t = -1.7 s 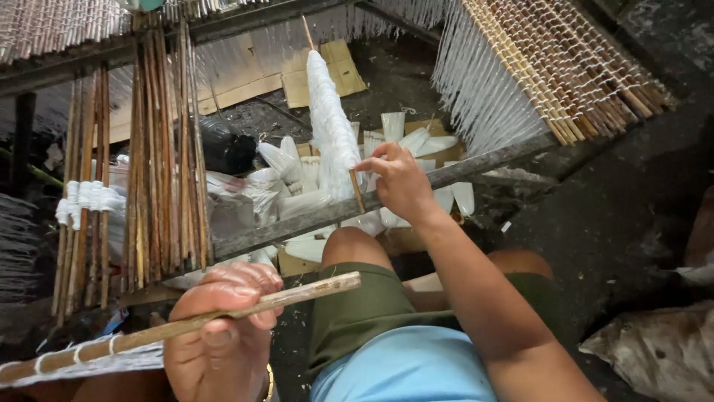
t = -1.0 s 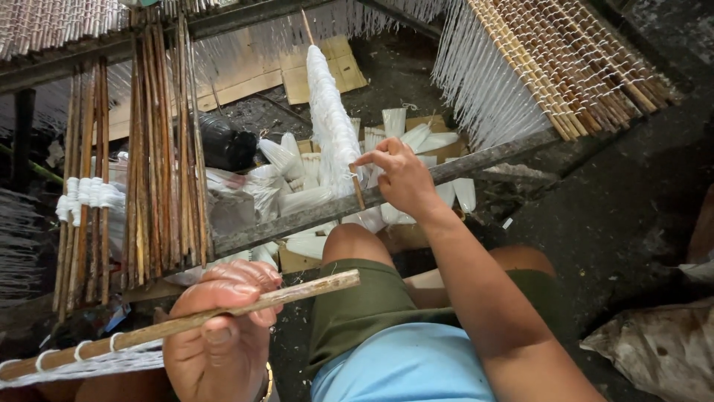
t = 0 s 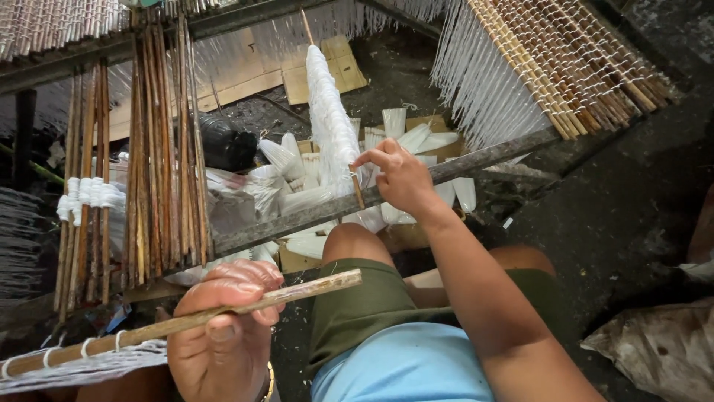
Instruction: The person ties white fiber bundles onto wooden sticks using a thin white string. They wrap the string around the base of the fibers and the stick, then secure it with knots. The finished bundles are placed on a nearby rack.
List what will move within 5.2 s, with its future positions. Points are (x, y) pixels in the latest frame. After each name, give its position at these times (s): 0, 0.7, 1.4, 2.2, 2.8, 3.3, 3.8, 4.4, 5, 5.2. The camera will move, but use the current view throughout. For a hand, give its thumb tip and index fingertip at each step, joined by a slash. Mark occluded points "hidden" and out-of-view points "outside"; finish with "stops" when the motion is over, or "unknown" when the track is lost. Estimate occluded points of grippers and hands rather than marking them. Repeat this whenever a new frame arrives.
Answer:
wooden stick with spaced white strings: (145, 333) (145, 334) (148, 335) (148, 337) (155, 335) (148, 341) (137, 340) (119, 349) stops
left hand: (219, 321)/(253, 296) (224, 321)/(256, 298) (229, 322)/(261, 299) (234, 321)/(266, 298) (241, 321)/(272, 298) (237, 325)/(268, 302) (226, 322)/(258, 299) (213, 328)/(246, 304) stops
right hand: (388, 174)/(359, 167) (388, 175)/(360, 174) (384, 173)/(360, 172) (358, 177)/(369, 177) (351, 174)/(353, 172) (347, 160)/(353, 164) (351, 191)/(350, 169) (358, 168)/(355, 169) (361, 169)/(354, 172) (351, 163)/(357, 169)

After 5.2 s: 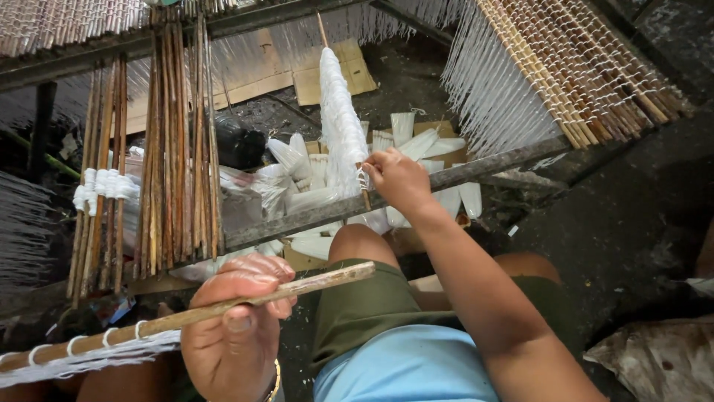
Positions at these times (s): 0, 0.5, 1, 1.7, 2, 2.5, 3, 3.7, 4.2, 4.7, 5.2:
wooden stick with spaced white strings: (151, 327) (140, 334) (143, 333) (144, 338) (143, 341) (127, 329) (187, 303) (192, 266) (211, 274) (216, 261) (206, 249)
small bunch of white string loops: (364, 183) (365, 185) (367, 191) (372, 201) (376, 203) (406, 153) (489, 363) (482, 322) (445, 309) (449, 292) (429, 305)
left hand: (237, 313)/(269, 293) (230, 315)/(262, 295) (238, 317)/(268, 294) (243, 318)/(273, 294) (246, 319)/(275, 295) (246, 300)/(279, 280) (358, 288)/(392, 264) (358, 277)/(394, 290) (390, 285)/(414, 274) (439, 303)/(445, 292) (379, 273)/(401, 263)
right hand: (363, 164)/(368, 171) (362, 183)/(361, 170) (361, 215)/(355, 186) (372, 210)/(374, 216) (382, 207)/(387, 206) (445, 125)/(448, 136) (517, 309)/(506, 304) (494, 293)/(484, 280) (483, 299)/(464, 292) (471, 303)/(463, 276) (476, 291)/(460, 271)

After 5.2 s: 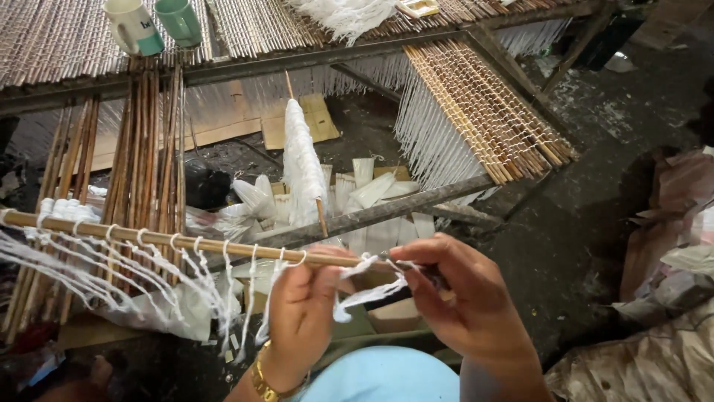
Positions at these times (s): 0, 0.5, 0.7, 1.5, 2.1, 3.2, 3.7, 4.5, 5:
wooden stick with spaced white strings: (184, 242) (187, 238) (184, 225) (173, 212) (172, 213) (171, 238) (156, 268) (143, 253) (147, 229)
small bunch of white string loops: (374, 290) (391, 261) (373, 272) (374, 280) (372, 270) (380, 272) (422, 273) (379, 210) (379, 210)
left hand: (333, 268)/(352, 260) (385, 281)/(400, 269) (346, 261)/(363, 255) (354, 269)/(373, 259) (383, 279)/(386, 265) (340, 255)/(359, 250) (227, 275)/(252, 264) (285, 264)/(309, 254) (367, 255)/(381, 230)
right hand: (408, 273)/(396, 258) (390, 270)/(395, 254) (405, 254)/(390, 246) (414, 252)/(402, 247) (407, 259)/(402, 248) (426, 275)/(413, 253) (460, 269)/(464, 277) (392, 149)/(386, 147) (374, 249)/(348, 240)

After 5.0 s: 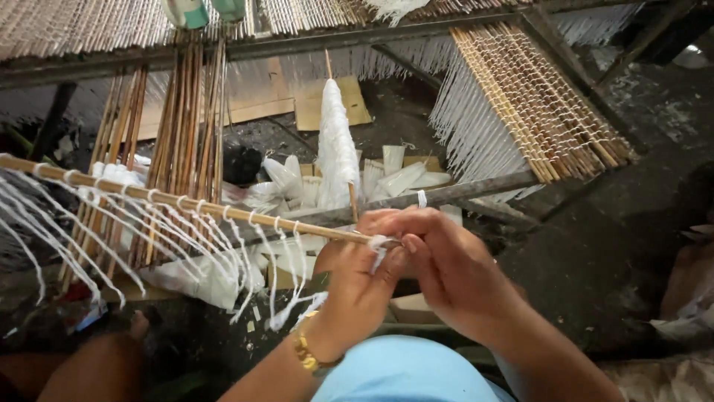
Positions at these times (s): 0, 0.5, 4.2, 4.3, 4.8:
wooden stick with spaced white strings: hidden hidden (676, 53) (658, 11) outside
left hand: (402, 248)/(417, 223) (383, 248)/(391, 246) (376, 300)/(395, 283) (370, 322)/(383, 308) (351, 322)/(359, 318)
right hand: (411, 243)/(384, 230) (416, 233)/(420, 227) outside outside (669, 37)/(667, 34)

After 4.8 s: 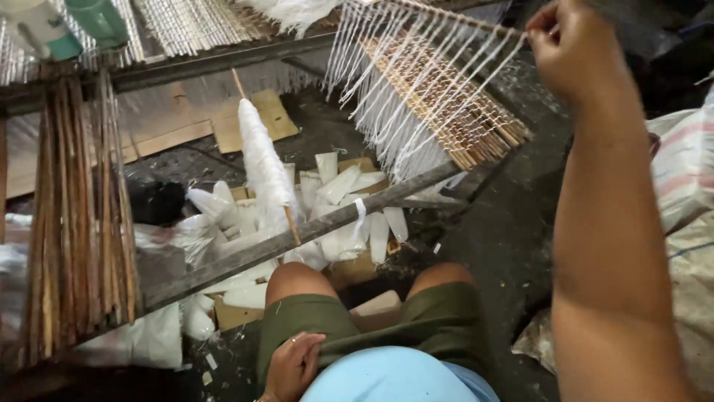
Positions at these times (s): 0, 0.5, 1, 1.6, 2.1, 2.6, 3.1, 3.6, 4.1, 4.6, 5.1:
wooden stick with spaced white strings: (430, 10) (386, 95) (386, 92) (392, 119) stops
small bunch of white string loops: (360, 216) (360, 216) (360, 216) (357, 236) (354, 254) (358, 242) (362, 253) (358, 265) (349, 262) (344, 263) (297, 279)
left hand: (315, 345)/(322, 339) (311, 343)/(319, 337) (312, 343)/(320, 337) (315, 342)/(324, 334) (353, 287)/(357, 254) (317, 263)/(327, 246) (311, 260)/(320, 254) (333, 273)/(348, 268) (330, 273)/(333, 268) (312, 271)/(300, 261) (297, 286)/(291, 279)
right hand: (533, 36)/(531, 33) (442, 155)/(437, 143) (435, 161)/(437, 158) (352, 196)/(343, 191) (371, 236)/(363, 223) (385, 232)/(378, 220) (376, 244)/(370, 237) (370, 253)/(363, 251) (371, 257)/(365, 256) (375, 251)/(361, 247) (278, 218)/(274, 189)

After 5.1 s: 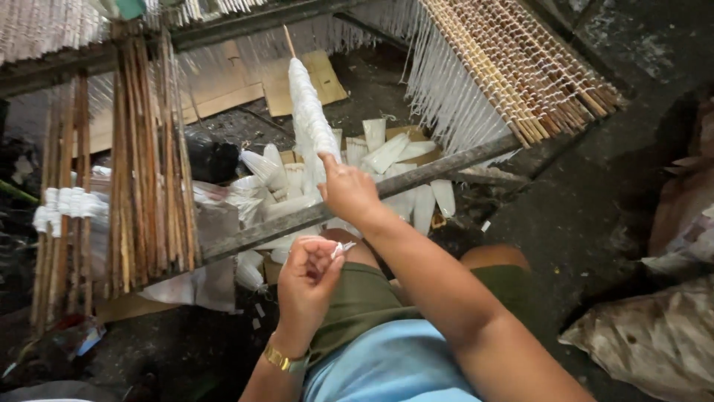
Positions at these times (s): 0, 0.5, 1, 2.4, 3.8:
stick with thick white fiber bundle: (314, 123) (418, 98) (492, 264) (468, 260) (463, 262)
small bunch of white string loops: (340, 249) (247, 253) (237, 240) (246, 246) (270, 251)
left hand: (340, 256)/(334, 249) (237, 252)/(225, 260) (209, 220)/(174, 204) (231, 232)/(164, 206) (242, 235)/(220, 211)
right hand: (324, 185)/(322, 155) (526, 199)/(535, 155) (630, 275)/(630, 247) (606, 280)/(605, 259) (600, 280)/(598, 258)

